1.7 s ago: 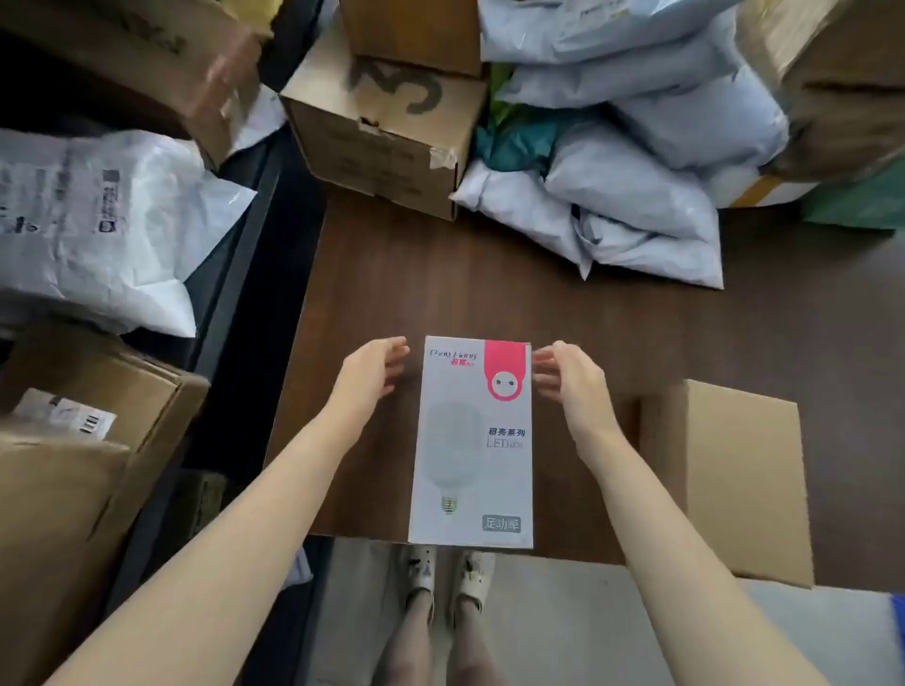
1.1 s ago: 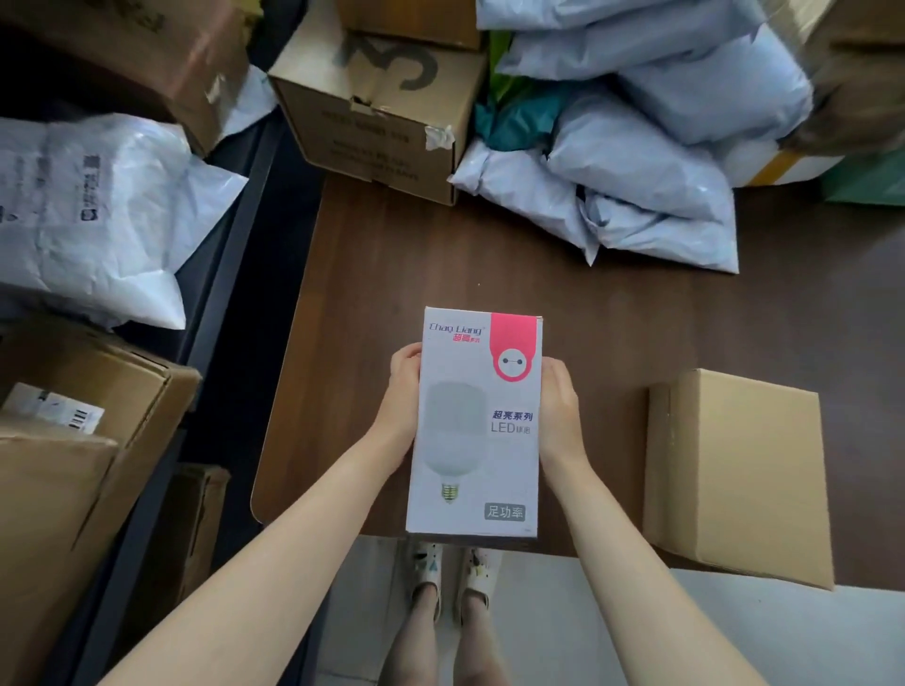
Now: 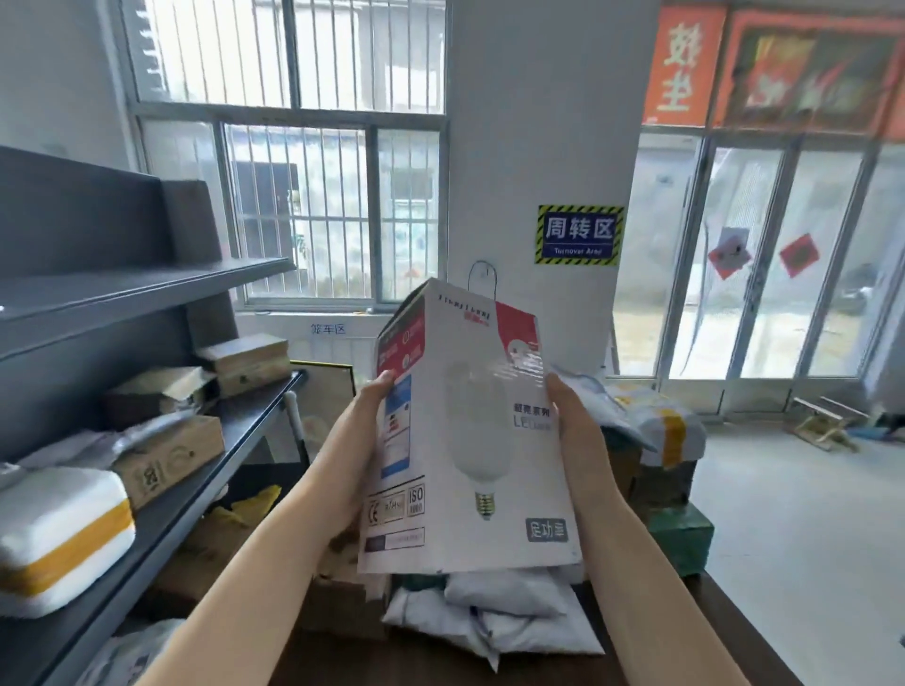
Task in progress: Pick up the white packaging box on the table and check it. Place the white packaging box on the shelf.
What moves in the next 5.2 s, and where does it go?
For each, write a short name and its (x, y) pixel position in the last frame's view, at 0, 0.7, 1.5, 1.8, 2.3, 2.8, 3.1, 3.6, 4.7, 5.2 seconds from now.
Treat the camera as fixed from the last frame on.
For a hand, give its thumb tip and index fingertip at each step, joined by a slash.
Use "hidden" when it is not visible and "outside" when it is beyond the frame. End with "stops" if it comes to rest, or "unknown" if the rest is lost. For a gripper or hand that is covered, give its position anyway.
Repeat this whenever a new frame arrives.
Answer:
white LED bulb box: (470, 436) (556, 414) (513, 356) (513, 309) (510, 345) hidden hidden hidden hidden hidden
left hand: (398, 373)/(428, 405) (485, 363)/(459, 297) (471, 314)/(470, 271) (458, 270)/(446, 215) (436, 321)/(426, 234) unknown
right hand: (554, 374)/(537, 372) (634, 362)/(588, 348) (558, 313)/(566, 266) (583, 282)/(604, 216) (583, 296)/(582, 235) unknown

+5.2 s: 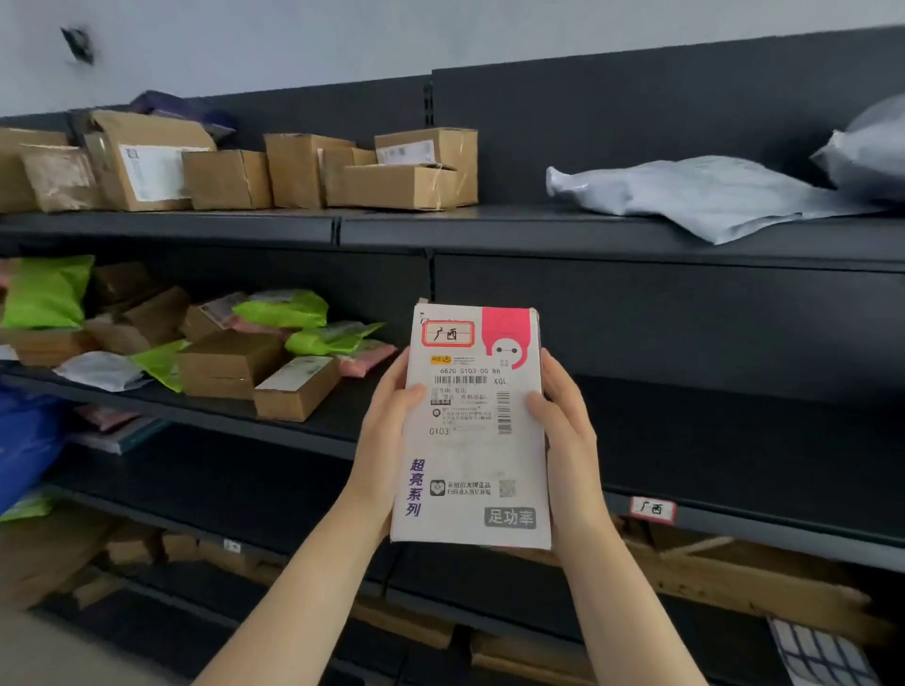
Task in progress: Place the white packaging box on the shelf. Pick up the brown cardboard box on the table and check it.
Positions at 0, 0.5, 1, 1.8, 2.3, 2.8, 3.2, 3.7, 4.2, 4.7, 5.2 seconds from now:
white LED bulb box: (472, 424) (491, 389) (497, 386) (484, 382) (484, 382) hidden hidden hidden hidden hidden hidden
left hand: (425, 386)/(432, 348) (466, 345)/(480, 340) (473, 342)/(483, 349) (460, 301)/(493, 291) (840, 419)/outside unknown
right hand: (519, 399)/(526, 354) (521, 356)/(526, 338) (522, 347)/(527, 342) (561, 306)/(533, 301) outside unknown

